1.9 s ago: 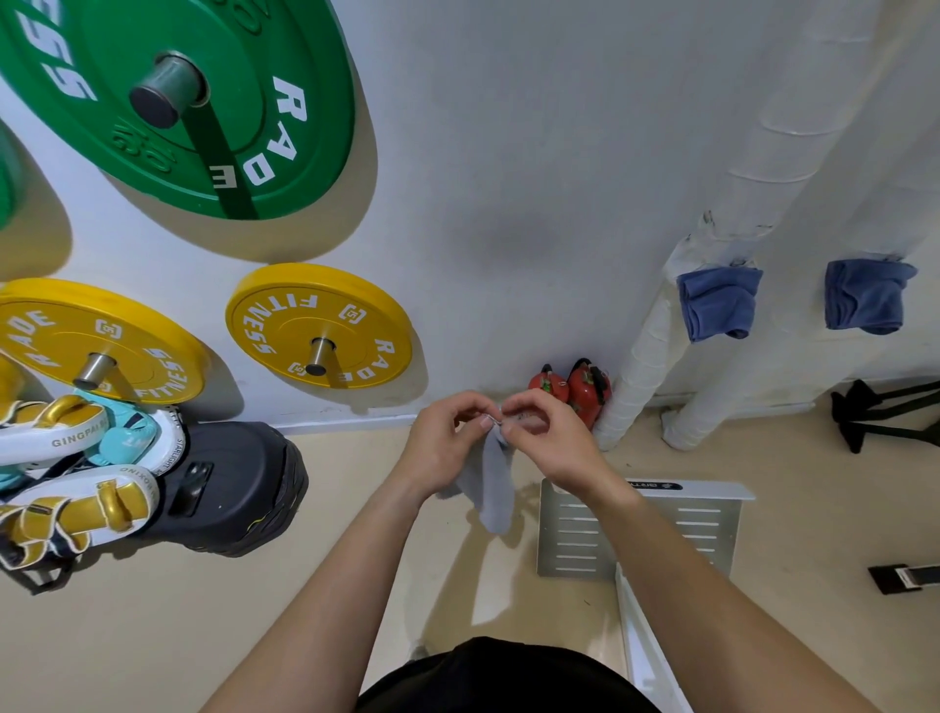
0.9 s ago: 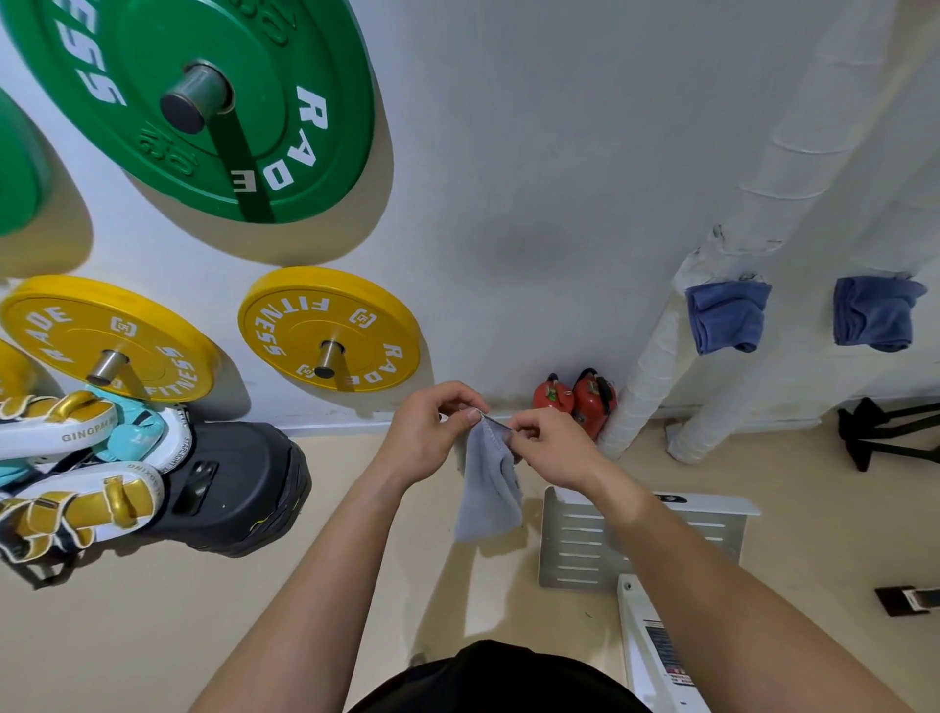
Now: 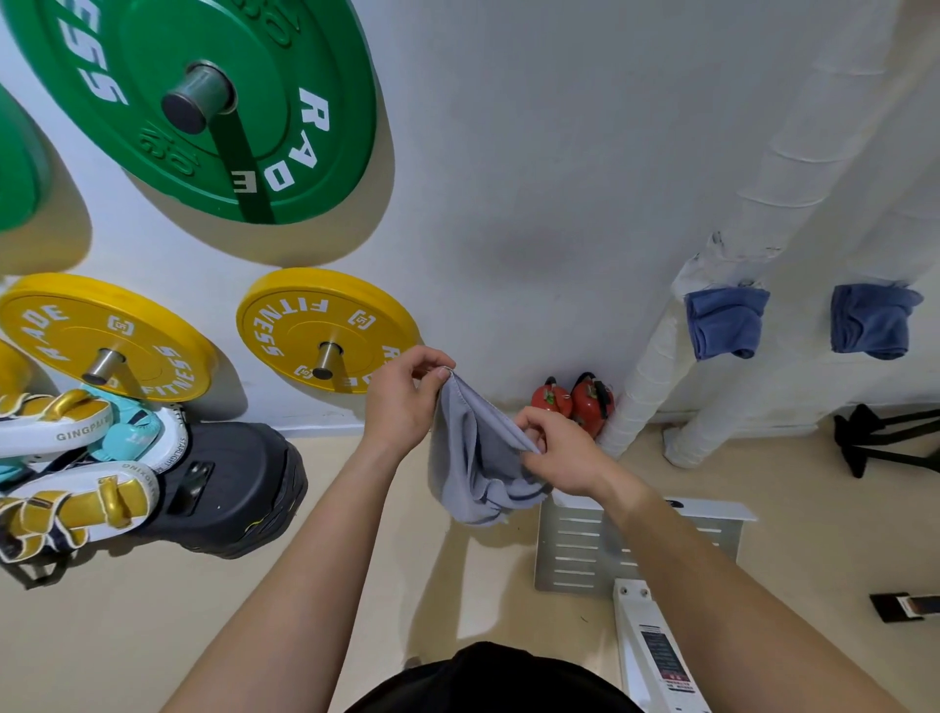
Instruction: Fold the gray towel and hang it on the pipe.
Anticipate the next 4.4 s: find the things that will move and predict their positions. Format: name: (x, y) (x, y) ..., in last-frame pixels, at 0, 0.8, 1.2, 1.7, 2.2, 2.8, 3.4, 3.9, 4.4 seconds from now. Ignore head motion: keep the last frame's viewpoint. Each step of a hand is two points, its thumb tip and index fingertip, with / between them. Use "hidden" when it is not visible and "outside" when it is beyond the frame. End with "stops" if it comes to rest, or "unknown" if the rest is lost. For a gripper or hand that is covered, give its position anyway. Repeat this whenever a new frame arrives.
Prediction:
gray towel: (480, 459) (467, 446) (456, 440) (498, 399) (534, 436) (485, 426) (504, 461) (493, 480) (491, 475)
left hand: (442, 368)/(451, 367) (369, 347)/(374, 343) (362, 336)/(366, 334) (379, 349)/(383, 350) (403, 359)/(408, 356) (357, 357)/(359, 354) (495, 429)/(496, 431) (489, 436)/(491, 434) (475, 431)/(476, 420)
right hand: (531, 459)/(518, 449) (556, 461)/(557, 461) (551, 473)/(555, 473) (597, 361)/(598, 360) (635, 333)/(635, 331) (593, 379)/(590, 383) (508, 436)/(509, 439) (506, 449)/(497, 440) (495, 468)/(472, 433)

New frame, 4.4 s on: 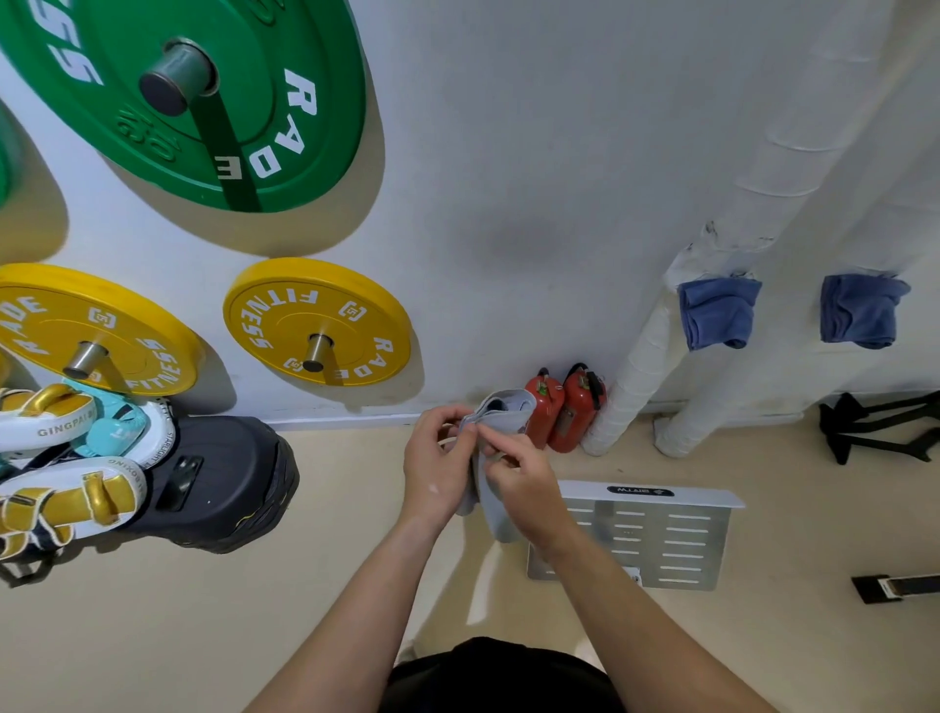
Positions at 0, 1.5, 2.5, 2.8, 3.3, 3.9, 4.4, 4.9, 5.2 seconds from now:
gray towel: (488, 468) (465, 477) (460, 471) (467, 469) (466, 453) (497, 383) (483, 422) (492, 453) (501, 441)
left hand: (471, 423)/(472, 413) (434, 423)/(446, 420) (406, 406)/(413, 403) (420, 406)/(426, 404) (469, 421)/(449, 394) (418, 435)/(417, 445) (453, 383)/(447, 383) (485, 419)/(464, 397) (441, 455)/(437, 432)
right hand: (491, 461)/(468, 426) (499, 470)/(504, 455) (494, 456)/(501, 439) (512, 428)/(496, 435) (466, 391)/(462, 390) (570, 276)/(578, 284) (505, 371)/(520, 361) (484, 409)/(479, 399) (507, 397)/(507, 396)

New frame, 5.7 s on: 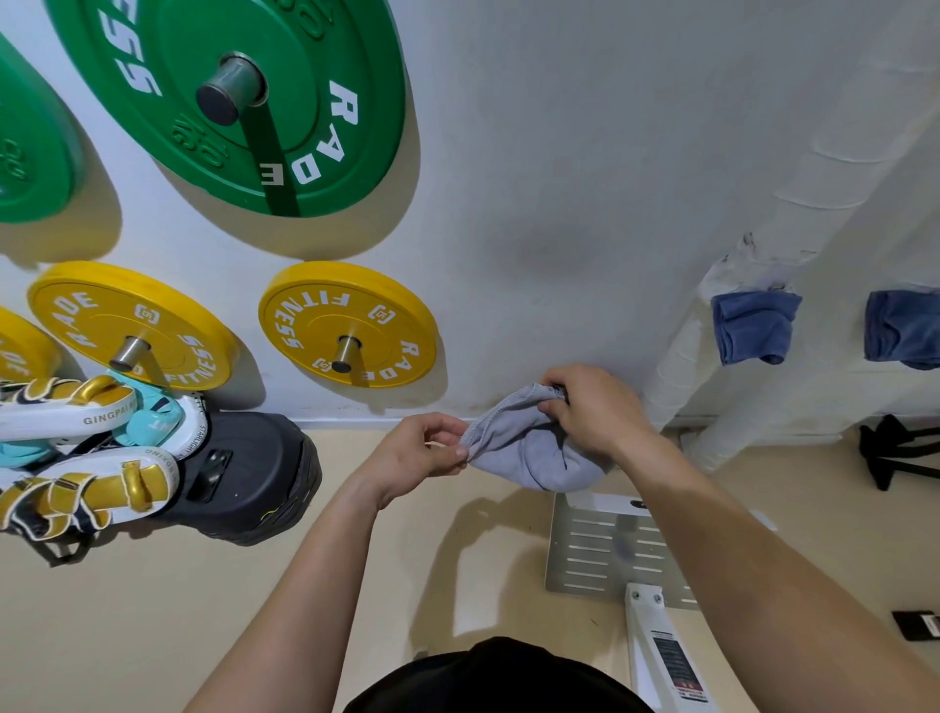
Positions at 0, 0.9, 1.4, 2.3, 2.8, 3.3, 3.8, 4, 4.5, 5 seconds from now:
gray towel: (529, 444) (521, 459) (500, 425) (520, 452) (521, 442) (514, 457) (518, 433) (546, 407) (834, 132) outside
left hand: (463, 451)/(468, 439) (518, 438)/(509, 403) (423, 376)/(424, 374) (435, 402)/(444, 423) (513, 417)/(528, 433) (504, 446)/(514, 446) (477, 377)/(474, 399) (508, 352)/(506, 374) (788, 62)/(758, 93) outside
right hand: (542, 398)/(542, 399) (518, 411)/(510, 408) (559, 391)/(580, 362) (587, 400)/(592, 417) (539, 446)/(513, 434) (517, 492)/(531, 414) (542, 414)/(556, 403) (572, 387)/(585, 393) (934, 74)/(924, 114) outside

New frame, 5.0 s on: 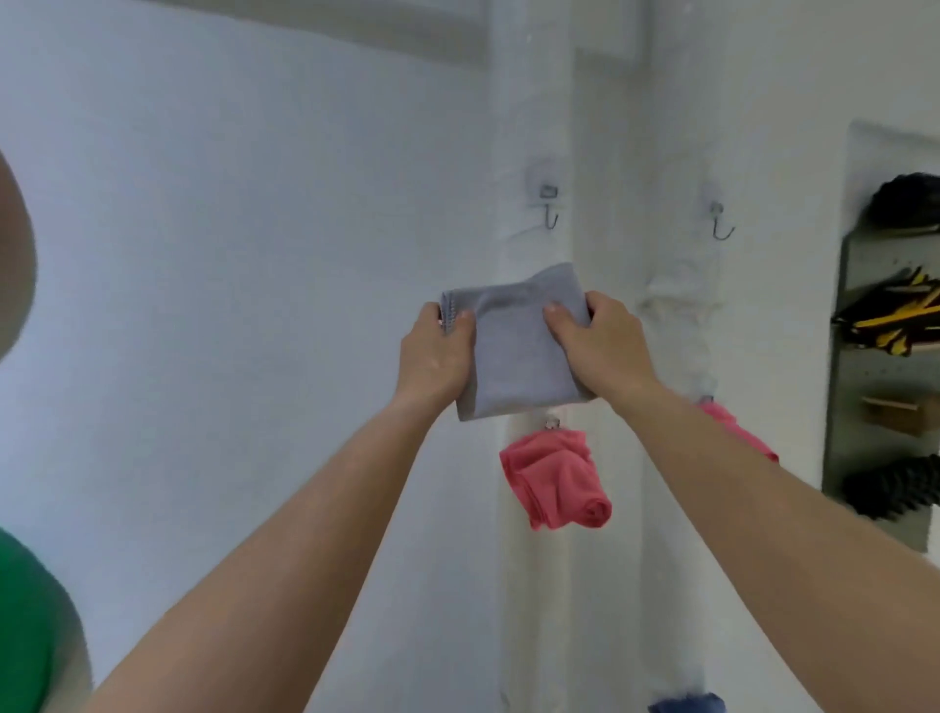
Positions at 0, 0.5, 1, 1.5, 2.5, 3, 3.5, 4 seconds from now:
gray towel: (517, 345) (552, 188) (547, 223) (553, 211) (545, 221) (548, 224) (547, 222) (556, 218)
left hand: (460, 307)/(459, 327) (507, 157)/(508, 167) (517, 227)/(510, 232) (503, 186)/(504, 209) (533, 233)/(539, 193) (527, 203)/(537, 224) (535, 229)/(538, 204) (533, 207)/(541, 184)
right hand: (550, 301)/(565, 325) (573, 160)/(588, 174) (578, 214)/(596, 207) (571, 202)/(568, 180) (545, 233)/(554, 198) (571, 215)/(556, 216) (554, 228)/(559, 203) (577, 210)/(559, 185)

